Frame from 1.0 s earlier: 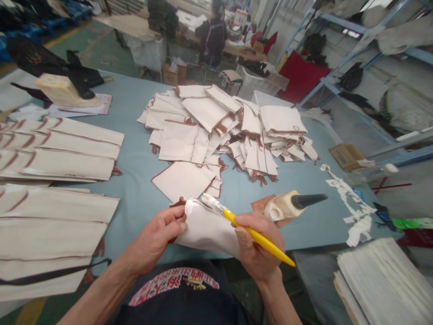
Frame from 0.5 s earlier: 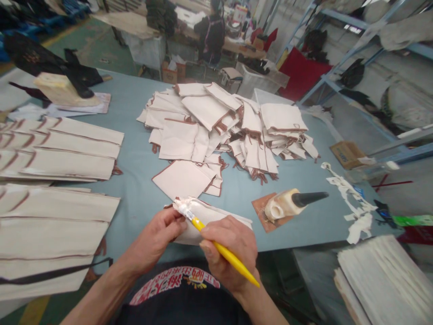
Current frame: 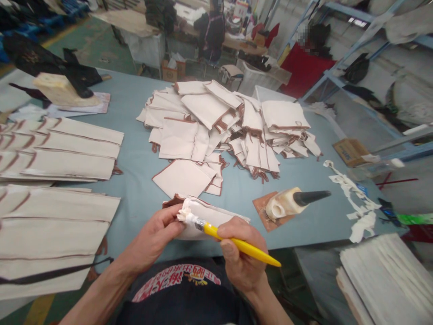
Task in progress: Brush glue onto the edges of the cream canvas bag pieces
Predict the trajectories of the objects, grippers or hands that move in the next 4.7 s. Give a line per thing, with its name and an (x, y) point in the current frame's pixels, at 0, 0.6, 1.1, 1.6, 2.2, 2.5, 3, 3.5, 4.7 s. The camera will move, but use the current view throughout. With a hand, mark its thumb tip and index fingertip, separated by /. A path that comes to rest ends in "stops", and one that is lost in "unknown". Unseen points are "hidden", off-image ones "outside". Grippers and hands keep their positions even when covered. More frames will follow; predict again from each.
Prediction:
yellow-handled glue brush: (227, 237) (260, 222) (258, 226) (240, 231) (239, 226) (246, 216) (266, 213) (247, 245) (225, 196)
cream canvas bag piece with brown trim: (210, 219) (194, 211) (194, 209) (195, 209) (195, 209) (193, 210) (193, 215) (193, 223) (200, 241)
left hand: (191, 220)/(202, 210) (187, 232)/(194, 243) (185, 234)/(194, 242) (186, 234)/(194, 244) (186, 232)/(196, 240) (188, 232)/(195, 244) (185, 237)/(196, 247) (175, 235)/(188, 248) (185, 273)/(199, 275)
right hand: (228, 241)/(218, 236) (265, 205)/(255, 217) (253, 209)/(247, 228) (239, 213)/(237, 230) (236, 210)/(234, 227) (241, 203)/(240, 220) (263, 197)/(257, 213) (244, 230)/(237, 240) (220, 193)/(212, 192)

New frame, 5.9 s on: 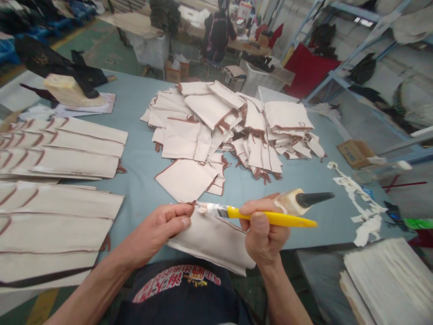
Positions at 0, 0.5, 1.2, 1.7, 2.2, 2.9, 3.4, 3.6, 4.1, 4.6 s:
yellow-handled glue brush: (254, 216) (239, 210) (261, 224) (246, 236) (254, 227) (224, 191) (241, 213) (241, 222) (267, 244) (253, 235)
cream canvas bag piece with brown trim: (212, 238) (208, 235) (198, 210) (194, 212) (193, 212) (199, 230) (213, 230) (215, 227) (204, 245) (210, 254)
left hand: (196, 219)/(200, 228) (199, 219)/(197, 230) (185, 231)/(195, 245) (184, 232)/(195, 241) (184, 235)/(195, 242) (193, 253)/(201, 270) (201, 241)/(206, 236) (204, 228)/(200, 236) (206, 236)/(196, 247) (201, 242)/(191, 254)
right hand: (250, 208)/(236, 210) (231, 208)/(220, 209) (267, 211)/(249, 222) (250, 219)/(236, 234) (252, 211)/(239, 229) (223, 192)/(216, 187) (239, 213)/(228, 205) (237, 222)/(226, 215) (264, 233)/(248, 238) (247, 237)/(235, 237)

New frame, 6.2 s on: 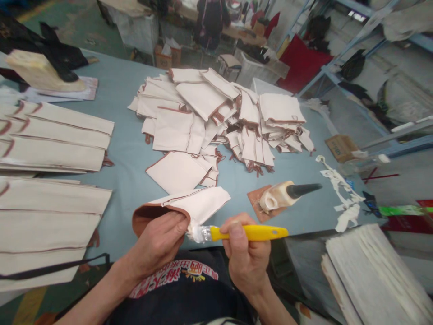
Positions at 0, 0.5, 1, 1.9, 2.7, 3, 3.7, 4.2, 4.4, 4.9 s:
yellow-handled glue brush: (237, 233) (243, 217) (239, 189) (236, 205) (246, 208) (241, 205) (268, 217) (261, 244) (247, 245) (239, 231)
cream canvas bag piece with brown trim: (189, 209) (190, 205) (194, 211) (212, 208) (201, 219) (198, 220) (197, 209) (192, 202) (193, 201) (190, 196)
left hand: (182, 228)/(195, 229) (182, 221)/(196, 222) (183, 228)/(198, 236) (198, 214)/(197, 223) (188, 214)/(185, 221) (187, 215)/(191, 223) (183, 224)/(188, 242) (184, 222)/(188, 237) (183, 222)/(188, 236) (182, 217)/(189, 227)
right hand: (236, 222)/(223, 229) (249, 204)/(235, 221) (237, 185)/(228, 183) (229, 207)/(221, 197) (233, 204)/(224, 205) (231, 204)/(220, 207) (271, 206)/(248, 214) (242, 237)/(228, 244) (235, 236)/(220, 244) (227, 225)/(216, 231)

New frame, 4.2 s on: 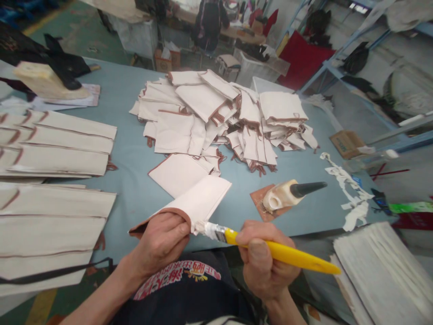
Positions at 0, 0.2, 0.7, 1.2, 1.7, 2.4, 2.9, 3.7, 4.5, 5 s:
yellow-handled glue brush: (260, 246) (247, 247) (240, 233) (257, 208) (239, 235) (230, 248) (245, 215) (227, 233) (267, 222) (224, 203)
cream canvas bag piece with brown trim: (193, 204) (193, 203) (191, 198) (190, 197) (189, 199) (192, 210) (196, 219) (196, 234) (200, 227) (175, 221)
left hand: (185, 225)/(189, 239) (184, 225)/(189, 239) (183, 219)/(190, 229) (183, 219)/(193, 225) (180, 221)/(189, 229) (179, 235)/(188, 245) (174, 220)/(176, 224) (187, 234)/(190, 224) (178, 226)/(184, 227) (185, 231)/(195, 233)
right hand: (242, 239)/(228, 246) (234, 238)/(220, 247) (228, 227)/(217, 233) (253, 197)/(240, 205) (229, 222)/(217, 234) (221, 255)/(211, 263) (255, 203)/(238, 213) (224, 245)/(213, 240) (266, 220)/(254, 216) (213, 213)/(212, 199)

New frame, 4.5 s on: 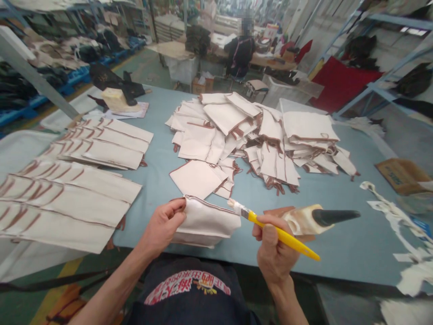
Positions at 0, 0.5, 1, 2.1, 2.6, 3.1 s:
yellow-handled glue brush: (269, 228) (232, 208) (232, 201) (248, 187) (229, 164) (211, 140)
cream canvas bag piece with brown trim: (205, 222) (182, 213) (192, 228) (209, 209) (201, 211) (154, 169)
left hand: (186, 215)/(191, 219) (191, 221)/(199, 226) (204, 252)/(217, 246) (183, 200)/(186, 203) (176, 208)/(178, 207) (144, 171)/(147, 177)
right hand: (268, 225)/(257, 221) (219, 215)/(221, 203) (221, 215)/(218, 213) (234, 196)/(233, 197) unknown

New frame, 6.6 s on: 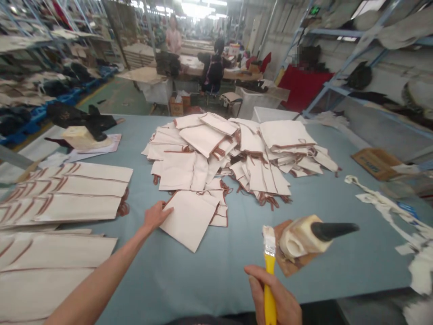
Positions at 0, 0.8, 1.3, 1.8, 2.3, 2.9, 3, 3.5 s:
yellow-handled glue brush: (270, 275) (229, 270) (255, 271) (262, 277) (230, 269) (253, 227) (253, 226) (274, 317)
cream canvas bag piece with brown trim: (189, 218) (188, 260) (209, 307) outside outside outside outside outside
left hand: (173, 208)/(170, 204) (194, 242)/(195, 239) (170, 250)/(173, 263) (169, 304)/(184, 296) (175, 311)/(183, 304) (174, 303)/(151, 303) (178, 306)/(155, 306) outside/(198, 296)
right hand: (252, 279)/(247, 273) (206, 290)/(210, 271) (238, 278)/(237, 276) (244, 276)/(243, 282) (215, 276)/(216, 279) (242, 220)/(245, 230) (243, 220)/(244, 230) outside/(236, 321)

